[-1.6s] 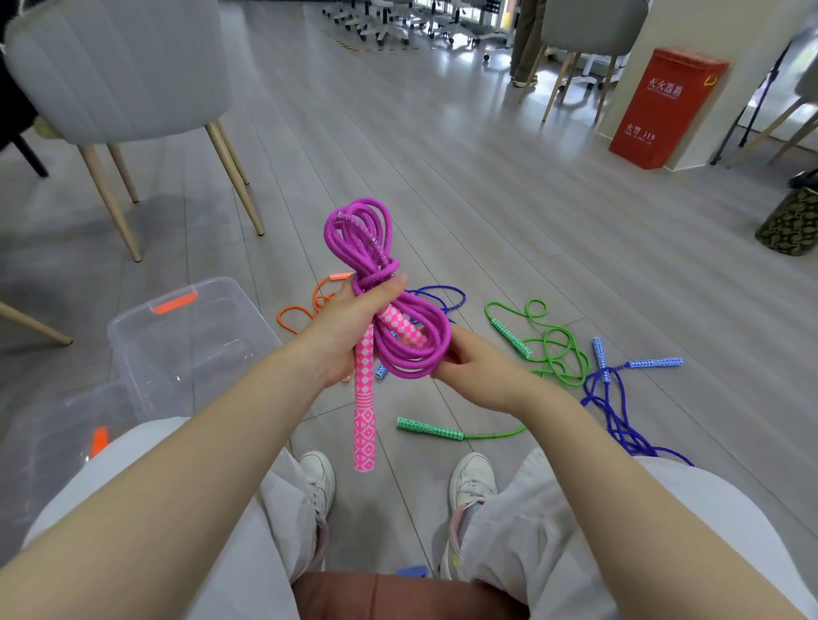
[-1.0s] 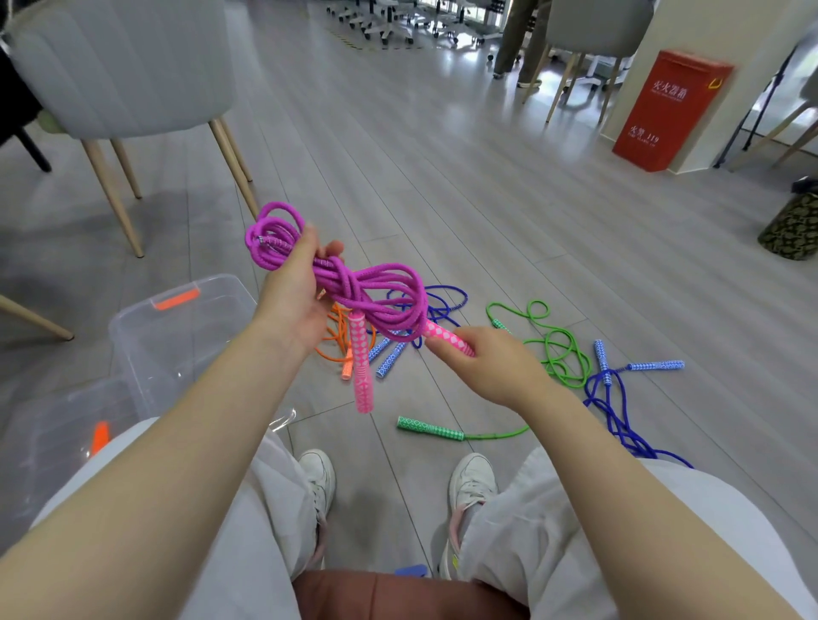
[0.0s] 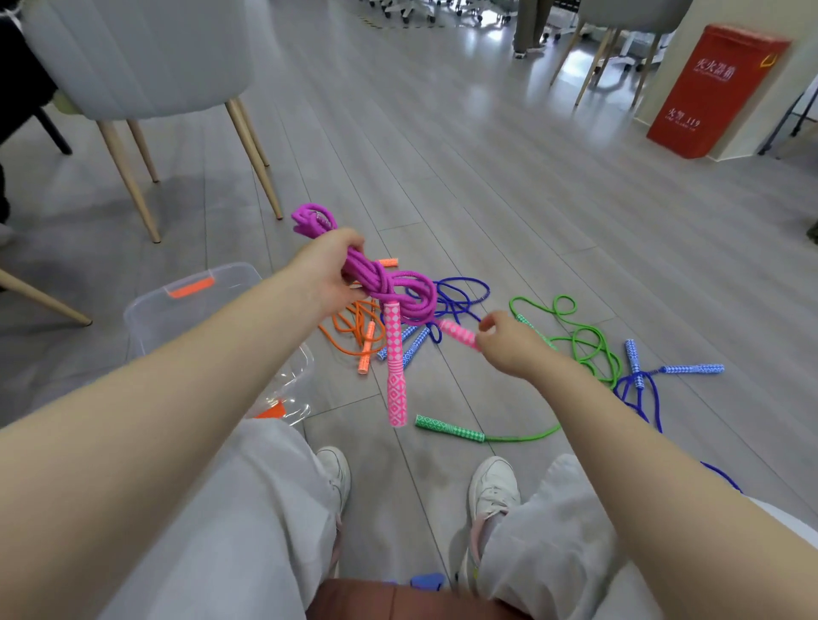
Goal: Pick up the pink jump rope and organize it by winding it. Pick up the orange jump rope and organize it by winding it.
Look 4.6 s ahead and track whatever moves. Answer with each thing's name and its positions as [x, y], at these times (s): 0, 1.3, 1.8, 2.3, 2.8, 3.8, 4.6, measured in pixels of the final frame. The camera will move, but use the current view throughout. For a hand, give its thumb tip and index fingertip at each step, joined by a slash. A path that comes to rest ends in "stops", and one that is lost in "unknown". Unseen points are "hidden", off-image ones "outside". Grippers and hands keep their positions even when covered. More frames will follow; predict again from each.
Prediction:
pink jump rope: [377, 281] [327, 348] [314, 366] [333, 374] stops
orange jump rope: [354, 320] [354, 320] [354, 318] [354, 317] [349, 313] [412, 314] [469, 239]
left hand: [364, 248]/[359, 249] [328, 323]/[325, 327] [308, 341]/[302, 343] [333, 337]/[330, 340] [333, 317]/[328, 326] [483, 248]/[494, 277] [448, 230]/[456, 255]
right hand: [479, 334]/[481, 334] [319, 338]/[330, 346] [361, 359]/[361, 352] [363, 366]/[370, 358] [390, 332]/[392, 349] [467, 295]/[460, 280] [610, 189]/[600, 198]

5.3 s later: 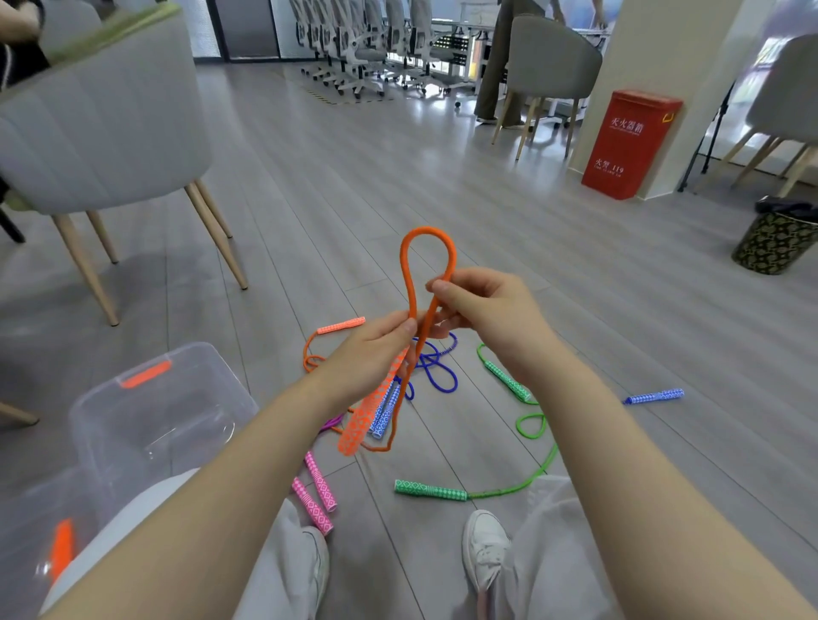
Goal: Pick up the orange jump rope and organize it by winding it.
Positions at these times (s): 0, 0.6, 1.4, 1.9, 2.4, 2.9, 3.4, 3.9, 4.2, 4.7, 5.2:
orange jump rope: [418, 326] [392, 316] [328, 323] [399, 342] [384, 344] [351, 323] [381, 335] [386, 335] [337, 306] [344, 326] [392, 356]
left hand: [414, 316]/[443, 318] [395, 296]/[408, 319] [324, 281]/[338, 295] [402, 320]/[421, 336] [393, 321]/[398, 338] [350, 306]/[364, 304] [395, 306]/[404, 322] [394, 315]/[406, 328] [323, 272]/[333, 282] [346, 292]/[354, 309] [402, 315]/[420, 338]
right hand: [437, 286]/[430, 289] [449, 315]/[431, 316] [503, 280]/[491, 297] [409, 326]/[413, 325] [430, 314]/[457, 332] [499, 285]/[482, 287] [388, 343]/[395, 345] [392, 333]/[402, 334] [423, 320]/[435, 333] [452, 301]/[446, 311] [416, 319]/[421, 316]

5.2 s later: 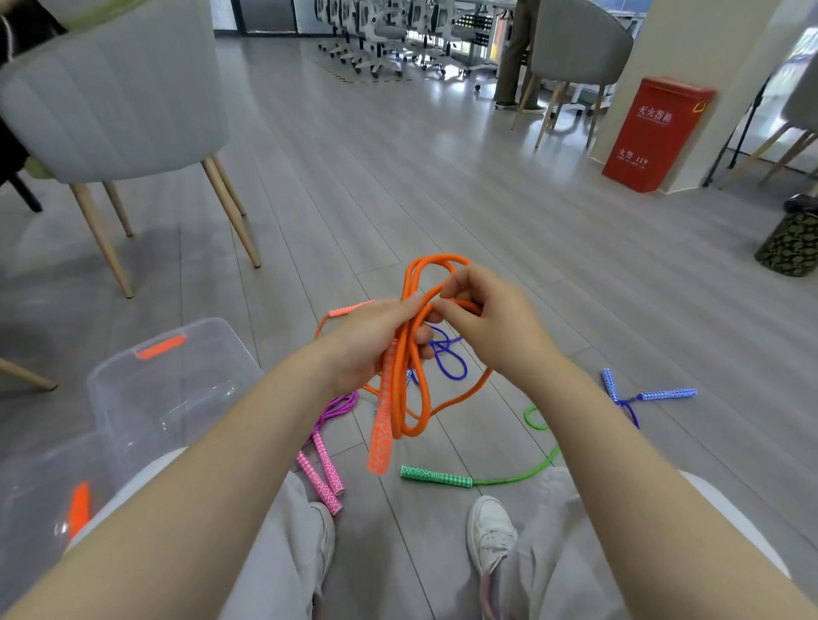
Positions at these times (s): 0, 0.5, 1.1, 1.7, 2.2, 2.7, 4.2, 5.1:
orange jump rope: [409, 339] [388, 319] [365, 306] [416, 320] [406, 317] [360, 298] [400, 341] [400, 315]
left hand: [424, 297]/[442, 321] [400, 285]/[410, 300] [370, 270]/[382, 285] [441, 314]/[447, 323] [416, 294]/[424, 308] [368, 253]/[373, 260] [423, 331]/[436, 334] [410, 299]/[423, 306]
right hand: [439, 301]/[445, 299] [458, 292]/[470, 307] [483, 271]/[479, 275] [433, 288]/[429, 290] [454, 288]/[451, 285] [398, 407]/[384, 402] [421, 330]/[435, 322] [473, 268]/[477, 267]

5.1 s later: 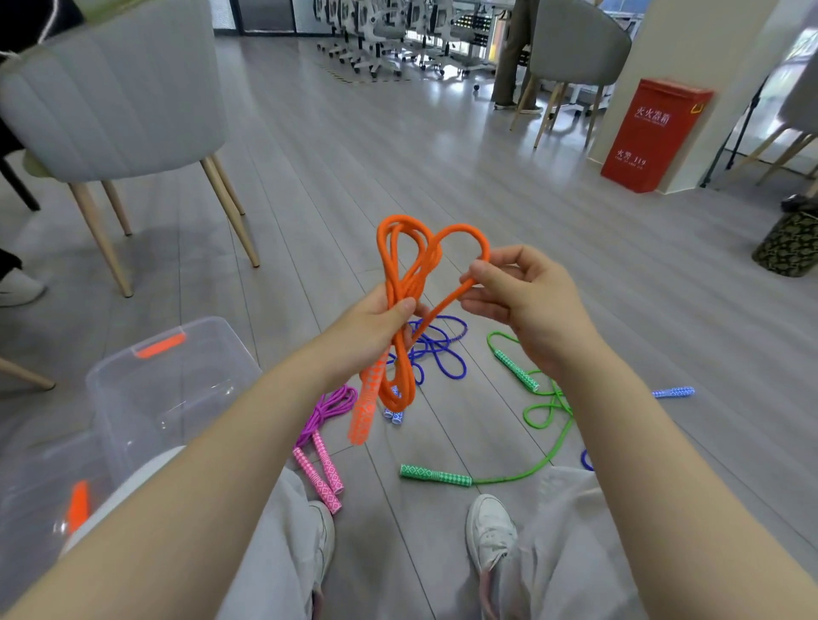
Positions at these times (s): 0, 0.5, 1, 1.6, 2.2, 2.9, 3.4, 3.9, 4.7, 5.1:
orange jump rope: [401, 313] [420, 327] [367, 286] [353, 299] [387, 324] [375, 309] [376, 313] [404, 328] [399, 314] [329, 293]
left hand: [411, 297]/[424, 304] [435, 323]/[449, 322] [378, 255]/[387, 256] [366, 289]/[370, 290] [401, 301]/[416, 301] [387, 290]/[395, 289] [388, 294]/[395, 293] [417, 319]/[423, 315] [411, 294]/[420, 291] [340, 286]/[334, 276]
right hand: [474, 266]/[477, 266] [471, 258]/[474, 270] [396, 412]/[379, 397] [423, 325]/[425, 336] [417, 325]/[410, 302] [448, 331]/[451, 330] [468, 296]/[455, 313] [459, 274]/[440, 284] [426, 362]/[411, 346] [429, 391]/[431, 400]

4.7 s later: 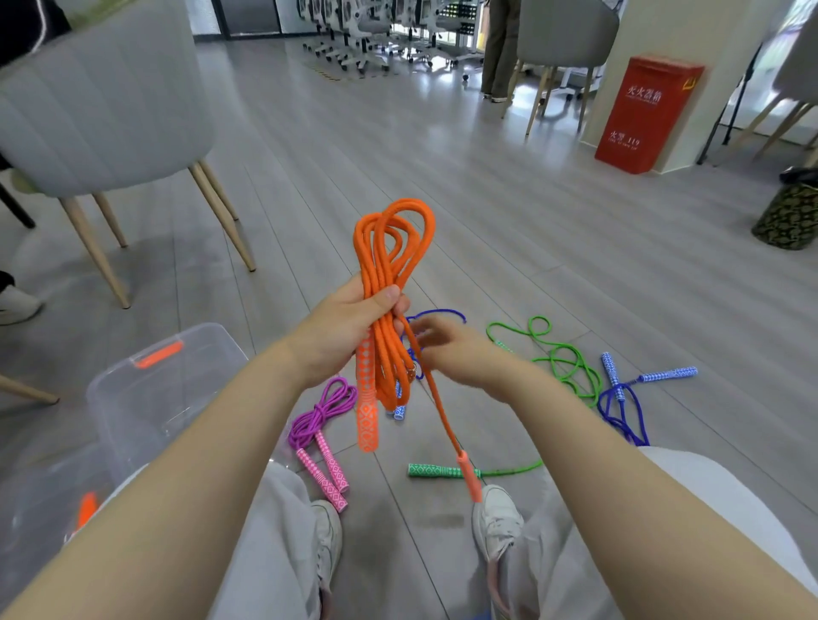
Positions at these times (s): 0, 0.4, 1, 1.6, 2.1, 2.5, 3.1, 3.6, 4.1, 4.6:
orange jump rope: [385, 309] [316, 292] [412, 396] [425, 386] [363, 322] [428, 369] [425, 319] [368, 293] [420, 368] [442, 369]
left hand: [396, 289]/[405, 285] [326, 284]/[320, 275] [392, 422]/[405, 415] [436, 410]/[438, 402] [374, 320]/[354, 304] [427, 381]/[427, 366] [424, 354]/[399, 312] [380, 302]/[352, 290] [420, 373]/[419, 354] [431, 383]/[430, 352]
right hand: [417, 357]/[401, 341] [421, 385]/[425, 394] [415, 330]/[412, 329] [447, 319]/[444, 327] [379, 375]/[385, 397] [424, 329]/[442, 338] [408, 318]/[416, 326] [388, 316]/[385, 344] [421, 367]/[443, 377] [426, 341]/[433, 328]

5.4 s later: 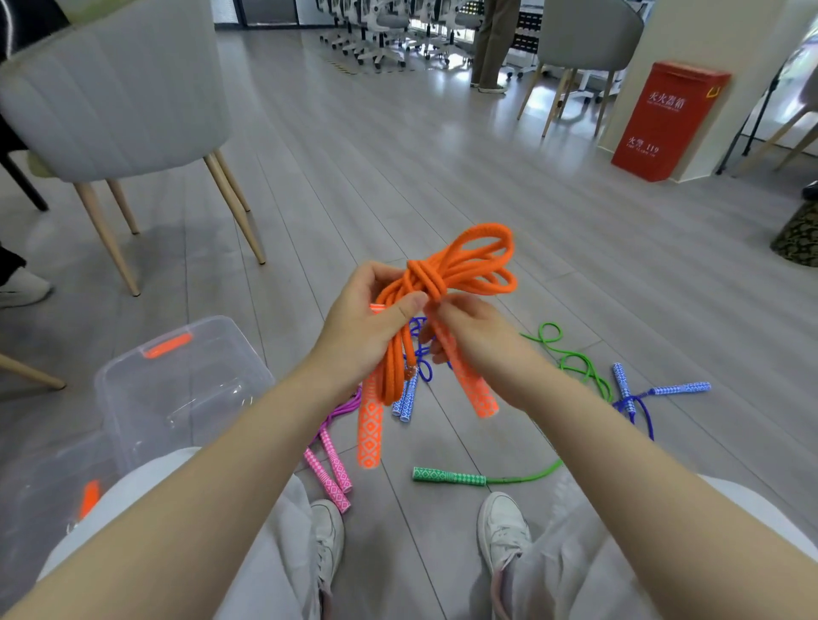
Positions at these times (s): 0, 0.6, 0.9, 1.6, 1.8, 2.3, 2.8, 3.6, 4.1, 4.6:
orange jump rope: [419, 288] [389, 296] [400, 293] [397, 281] [394, 283] [375, 290] [391, 291] [384, 299] [387, 275] [375, 267]
left hand: [419, 295]/[407, 280] [381, 277]/[366, 277] [395, 284]/[384, 268] [372, 264]/[383, 266] [366, 264]/[377, 264] [343, 258]/[362, 270] [359, 266]/[377, 278] [323, 273]/[340, 283] [322, 265]/[346, 273] [316, 255]/[331, 262]
right hand: [433, 303]/[422, 314] [375, 369]/[390, 355] [414, 332]/[430, 343] [451, 312]/[454, 328] [440, 314]/[445, 316] [416, 318]/[406, 324] [434, 328]/[441, 334] [442, 320]/[435, 331] [442, 295]/[429, 284] [445, 302]/[460, 300]

